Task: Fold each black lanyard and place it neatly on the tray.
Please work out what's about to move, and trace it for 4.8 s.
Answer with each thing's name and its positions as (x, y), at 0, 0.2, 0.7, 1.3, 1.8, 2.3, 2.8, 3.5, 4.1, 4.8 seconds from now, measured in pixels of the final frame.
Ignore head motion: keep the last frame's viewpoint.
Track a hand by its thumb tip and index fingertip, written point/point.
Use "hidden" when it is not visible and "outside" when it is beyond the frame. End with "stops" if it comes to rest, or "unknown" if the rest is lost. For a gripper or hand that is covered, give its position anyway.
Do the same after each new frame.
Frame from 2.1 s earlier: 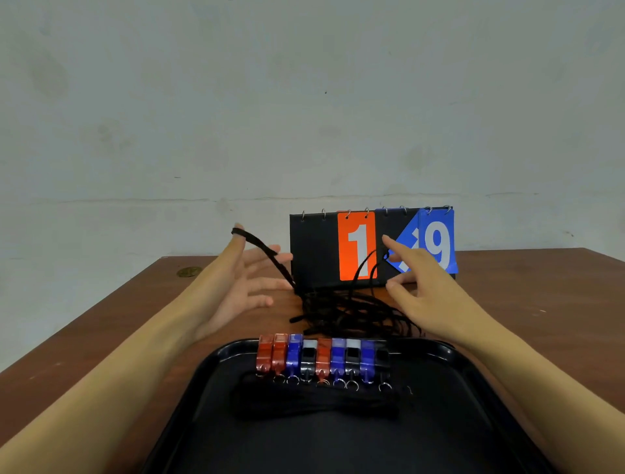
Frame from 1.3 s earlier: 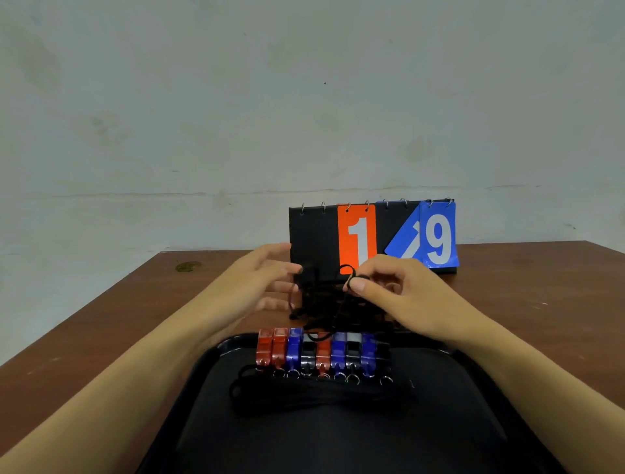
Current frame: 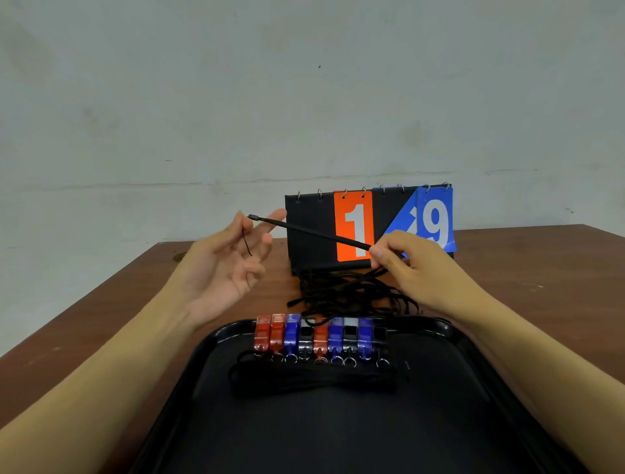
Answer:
black lanyard: (322, 236) (324, 245) (319, 267) (316, 293) (323, 307) (328, 307) (328, 274) (327, 280) (325, 325) (325, 369)
left hand: (247, 216)/(252, 226) (252, 221)/(257, 227) (262, 243)/(275, 241) (268, 274)/(297, 254) (310, 285)/(335, 286) (321, 297)/(312, 290) (298, 282)/(298, 274) (273, 282)/(269, 277) (255, 332)/(265, 326) (265, 364)/(271, 359)
right hand: (372, 247)/(374, 269) (379, 241)/(377, 266) (384, 239)/(391, 266) (397, 240)/(377, 245) (345, 289)/(323, 268) (340, 292)/(329, 284) (376, 249)/(369, 250) (383, 274)/(379, 281) (389, 317)/(390, 319) (386, 332)/(397, 344)

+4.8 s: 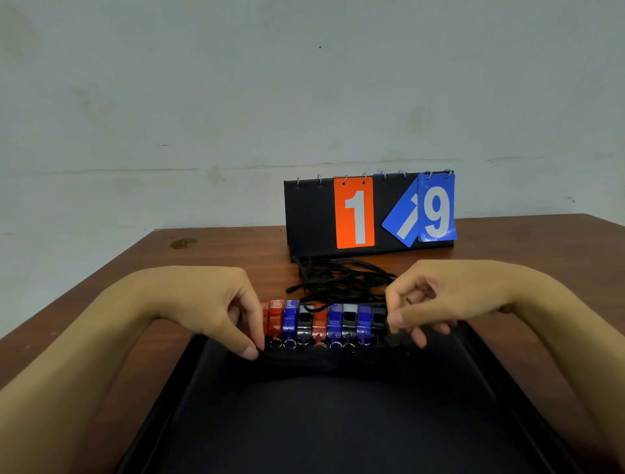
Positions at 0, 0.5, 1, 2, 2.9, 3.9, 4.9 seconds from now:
black lanyard: hidden hidden (349, 280) (346, 280) (325, 279) (305, 236) (280, 250)
left hand: (264, 349)/(270, 344) (286, 299)/(279, 315) (289, 288)/(290, 303) (292, 282)/(294, 298) (325, 289)/(328, 284) (217, 227)/(224, 231) (262, 198)/(304, 231)
right hand: (386, 318)/(397, 329) (409, 279)/(406, 278) (396, 282)/(393, 275) (395, 283)/(397, 289) (334, 271)/(315, 259) (382, 238)/(370, 236) (350, 259)/(339, 223)

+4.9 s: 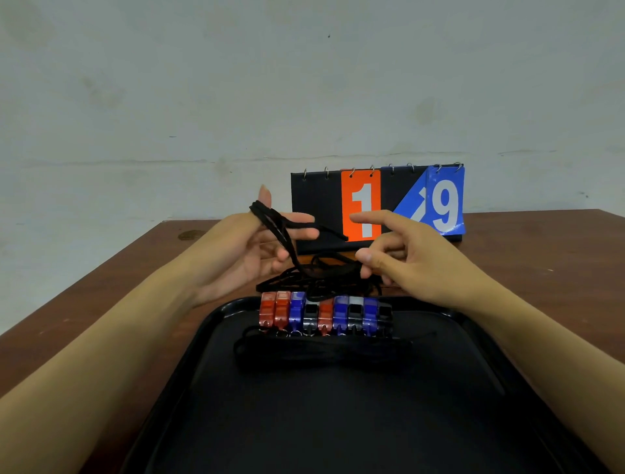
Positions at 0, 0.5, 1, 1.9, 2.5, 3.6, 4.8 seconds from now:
black lanyard: (288, 242) (314, 240) (313, 223) (323, 230) (330, 225) (323, 349) (322, 345)
left hand: (271, 189)/(312, 223) (287, 201)/(334, 232) (266, 200)/(279, 215) (266, 229)/(270, 225) (270, 228)/(265, 235) (263, 341)/(243, 349) (290, 273)/(258, 295)
right hand: (359, 252)/(348, 215) (358, 248)/(356, 256) (374, 230)/(374, 246) (382, 217)/(380, 238) (396, 218)/(391, 225) (386, 340)/(389, 338) (378, 244)/(372, 276)

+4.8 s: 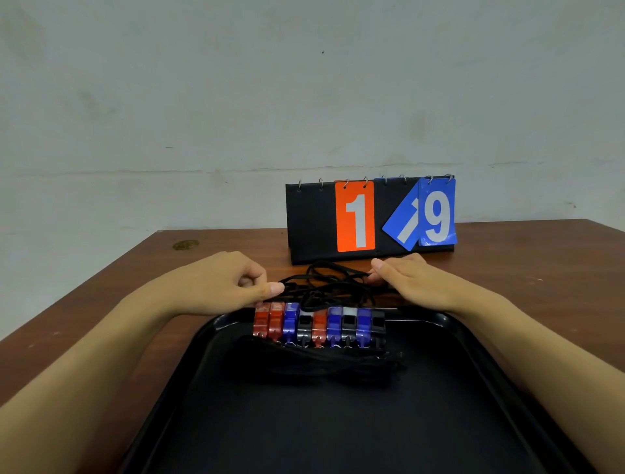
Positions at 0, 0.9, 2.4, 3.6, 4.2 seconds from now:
black lanyard: (332, 283) (316, 278) (277, 256) (311, 275) (316, 278)
left hand: (284, 285)/(252, 307) (307, 271)/(314, 280) (245, 205)/(260, 214) (323, 260)/(308, 204) (331, 267)/(303, 197)
right hand: (371, 255)/(365, 286) (338, 280)/(324, 278) (378, 263)/(370, 269) (323, 305)/(317, 304) (322, 325)/(324, 326)

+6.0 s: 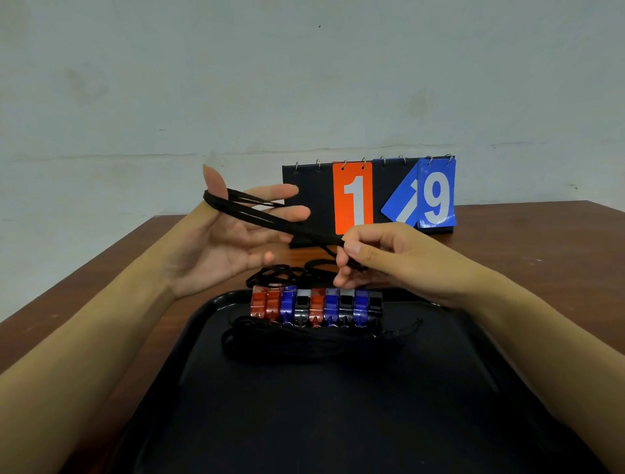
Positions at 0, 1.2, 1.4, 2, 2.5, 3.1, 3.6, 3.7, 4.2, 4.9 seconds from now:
black lanyard: (278, 223) (327, 255) (318, 288) (319, 327) (322, 326) (315, 339) (316, 338) (316, 338) hidden hidden
black lanyard: hidden hidden hidden hidden hidden hidden hidden (325, 267) (328, 269) (324, 251)
left hand: (235, 171)/(308, 194) (274, 250)/(252, 279) (263, 286)/(238, 308) (268, 311)/(230, 327) (300, 252)/(308, 271) (300, 265)/(266, 318) (298, 260)/(275, 301) (295, 239)/(289, 277) (303, 255)/(319, 273) (297, 226)/(327, 231)
right hand: (344, 248)/(340, 268) (384, 246)/(369, 248) (379, 275)/(386, 276) (371, 312)/(379, 317) (361, 269)/(365, 286) (354, 282)/(347, 296) (355, 291)/(352, 298) (355, 286)/(351, 296) (355, 283)/(349, 295) (353, 278)/(325, 260)

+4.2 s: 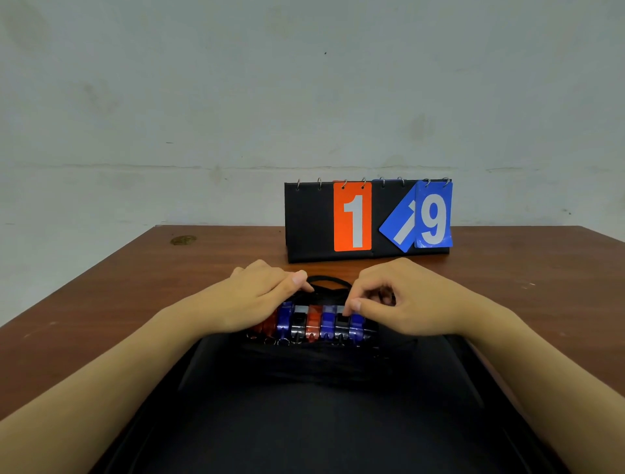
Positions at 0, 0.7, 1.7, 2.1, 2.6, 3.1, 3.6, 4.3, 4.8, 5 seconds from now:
black lanyard: (325, 287) (322, 269) (327, 270) (335, 265) (316, 260) (330, 252) (332, 228) (327, 229) (303, 288) (303, 287)
left hand: (302, 273)/(317, 290) (297, 244)/(326, 251) (307, 264)/(326, 272) (288, 253)/(304, 245) (263, 228)/(274, 212) (284, 239)/(307, 221) (264, 219)/(273, 209) (251, 229)/(263, 218) (269, 242)/(282, 232) (281, 244)/(303, 230)
right hand: (351, 302)/(345, 314) (350, 297)/(323, 278) (344, 288)/(318, 248) (359, 267)/(345, 230) (389, 259)/(373, 246) (339, 280)/(316, 254) (378, 255)/(363, 231) (390, 243)/(378, 216) (384, 242)/(383, 203) (365, 247)/(355, 217)

